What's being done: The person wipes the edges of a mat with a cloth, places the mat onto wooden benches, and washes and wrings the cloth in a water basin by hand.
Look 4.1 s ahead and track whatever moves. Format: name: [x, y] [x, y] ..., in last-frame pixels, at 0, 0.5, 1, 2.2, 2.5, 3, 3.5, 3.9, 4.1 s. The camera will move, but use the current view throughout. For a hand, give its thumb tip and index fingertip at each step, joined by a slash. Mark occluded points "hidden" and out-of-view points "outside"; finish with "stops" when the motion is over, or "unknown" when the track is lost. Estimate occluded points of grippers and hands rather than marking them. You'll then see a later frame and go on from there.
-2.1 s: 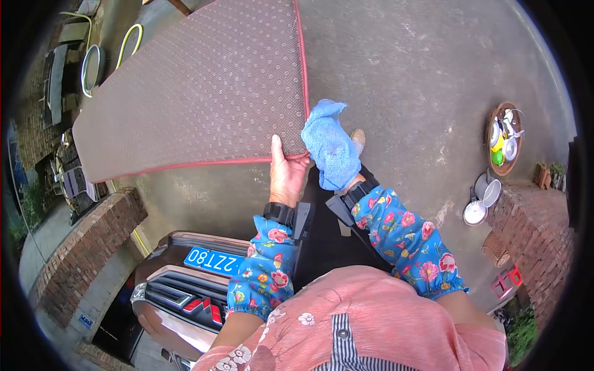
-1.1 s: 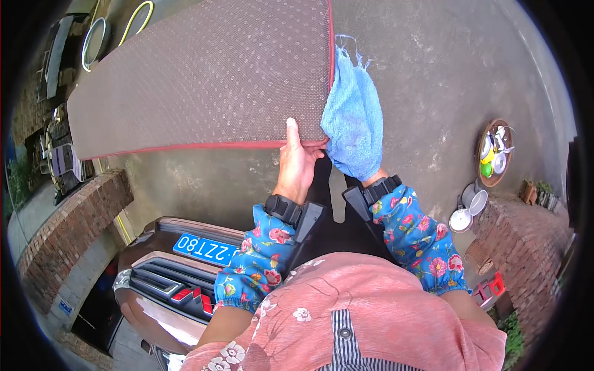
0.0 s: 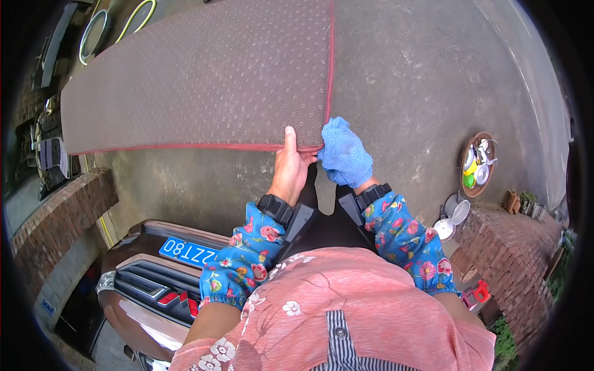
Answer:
blue cloth: [345, 153] [340, 99] [342, 38] [338, 27] [342, 21] [338, 16] [337, 16] [337, 5] outside
long brown mat with red trim: [213, 82] [212, 59] [227, 45] [220, 48] [226, 35] [227, 24] stops
left hand: [288, 126]/[309, 131] [287, 120]/[301, 122] [291, 124]/[293, 123] [311, 133]/[331, 130] [314, 60]/[335, 61] [302, 52]/[324, 50] stops
right hand: [325, 145]/[327, 128] [318, 88]/[326, 57] [322, 39]/[324, 27] [318, 30]/[319, 22] [321, 23]/[323, 12] [320, 11]/[320, 8] [323, 15]/[321, 8] [317, 6]/outside outside

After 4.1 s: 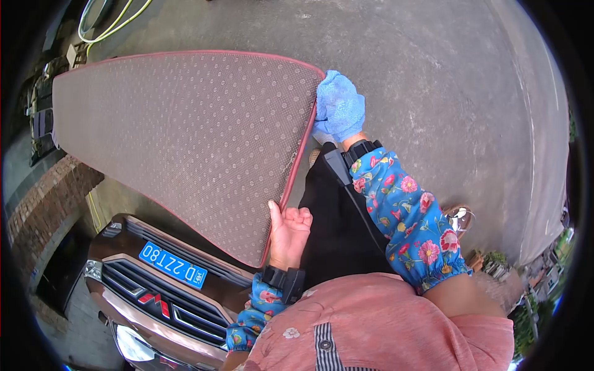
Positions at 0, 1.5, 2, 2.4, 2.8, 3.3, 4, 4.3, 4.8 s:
blue cloth: [339, 107] [307, 48] [296, 58] [257, 54] [252, 54] [237, 52] [201, 49] [265, 56] [222, 53]
long brown mat with red trim: [195, 139] [180, 117] [186, 128] [181, 132] [175, 128] [153, 126] [156, 128] [165, 126] [191, 137]
left hand: [268, 202]/[289, 214] [284, 120]/[306, 102] [279, 122]/[292, 110] [286, 122]/[288, 119] [287, 124]/[290, 119] [292, 124]/[293, 118] [304, 128]/[304, 121] [297, 126]/[299, 121] [291, 127]/[297, 124]
right hand: [319, 106]/[324, 83] [311, 81]/[287, 60] [298, 83]/[274, 67] [256, 76]/[233, 69] [244, 74]/[225, 70] [223, 67]/[210, 67] [194, 62]/[185, 60] [264, 77]/[244, 66] [216, 68]/[207, 65]

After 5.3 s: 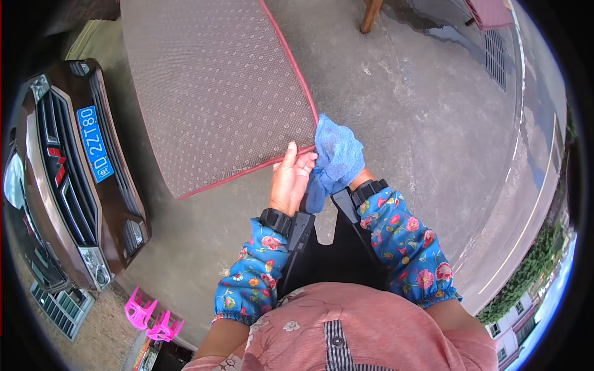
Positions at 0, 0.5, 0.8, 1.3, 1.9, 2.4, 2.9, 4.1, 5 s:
blue cloth: [335, 158] [390, 192] [400, 217] [410, 232] [333, 242] [353, 363] [352, 350] [419, 79] [351, 124]
long brown mat with red trim: [209, 79] [196, 58] [144, 41] [144, 41] [144, 41] [144, 41] [144, 41] [144, 41] [208, 66]
left hand: [293, 142]/[297, 146] [294, 137]/[307, 141] [291, 146]/[290, 147] [345, 257]/[372, 225] [205, 254]/[256, 208] outside outside [283, 147]/[287, 150] [276, 128]/[292, 120]
right hand: [318, 140]/[321, 129] [353, 197]/[361, 158] [378, 219]/[405, 183] [417, 212]/[449, 182] [399, 218]/[385, 154] [359, 327]/[374, 284] [301, 293]/[312, 249] [393, 74]/[384, 54] [334, 115]/[318, 91]

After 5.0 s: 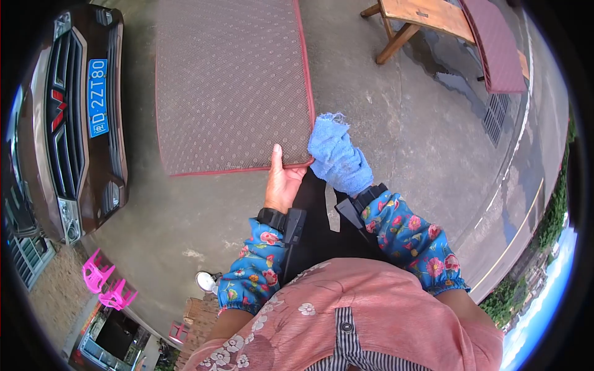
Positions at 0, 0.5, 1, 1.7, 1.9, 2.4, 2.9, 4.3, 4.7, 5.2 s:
blue cloth: [338, 155] [336, 126] [321, 48] [310, 28] [311, 44] [311, 43] [305, 29] outside outside [292, 2]
long brown mat with red trim: [232, 70] [222, 61] [221, 39] [224, 28] [223, 31] [221, 29] [224, 18] outside outside outside
left hand: [276, 143]/[291, 138] [266, 143]/[280, 136] [262, 146]/[275, 139] [254, 154]/[266, 151] [254, 158]/[261, 154] [256, 161]/[262, 158] [257, 162]/[266, 159] [276, 26]/[277, 28] [277, 27]/[278, 30] [278, 30]/[278, 32]
right hand: [326, 143]/[319, 121] [311, 112]/[320, 81] [328, 39]/[314, 26] [294, 29]/[295, 8] [285, 32]/[279, 12] [287, 27]/[285, 10] [292, 26]/[290, 14] outside outside [278, 1]/outside

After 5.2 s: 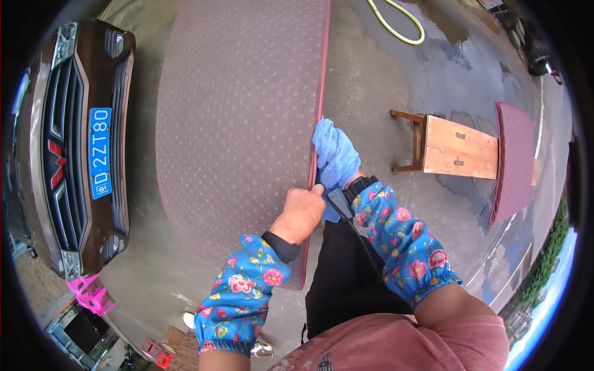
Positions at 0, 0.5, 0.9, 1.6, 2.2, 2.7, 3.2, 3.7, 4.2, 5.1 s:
blue cloth: [335, 156] [336, 136] [341, 70] [334, 93] [333, 62] [339, 53] [337, 33] [340, 21] outside [335, 57]
long brown mat with red trim: [239, 116] [247, 83] [247, 63] [244, 68] [241, 55] [242, 54] [240, 55] [239, 50] [241, 53] [244, 52]
left hand: [313, 206]/[313, 207] [316, 206]/[314, 208] [316, 210]/[314, 213] [313, 210]/[310, 212] [311, 213]/[309, 216] [314, 213]/[312, 216] [313, 216]/[311, 219] [316, 211]/[314, 217] [319, 210]/[316, 215] [322, 198]/[319, 203]
right hand: [319, 147]/[317, 125] [329, 123]/[328, 106] [324, 86]/[336, 68] [337, 85]/[328, 79] [329, 51]/[327, 50] [329, 47]/[323, 45] [328, 33]/[330, 23] [329, 21]/[331, 15] outside [322, 54]/[320, 43]

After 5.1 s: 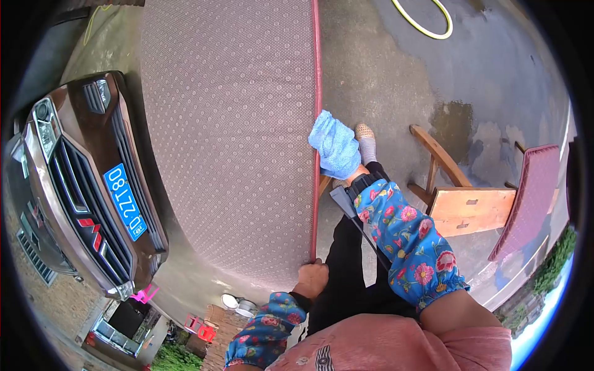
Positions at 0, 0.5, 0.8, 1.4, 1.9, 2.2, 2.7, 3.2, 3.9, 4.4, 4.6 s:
blue cloth: [335, 146] [361, 256] [326, 343] outside outside outside outside outside outside outside outside
long brown mat with red trim: [232, 134] [221, 178] [187, 235] stops
left hand: [323, 269]/[321, 270] [329, 275]/[327, 266] [300, 301]/[300, 285] outside outside outside outside outside outside [302, 360]/[296, 349] [348, 370]/[345, 364]
right hand: [319, 143]/[316, 126] [337, 247]/[329, 230] [297, 336]/[273, 325] outside outside outside outside outside outside outside outside

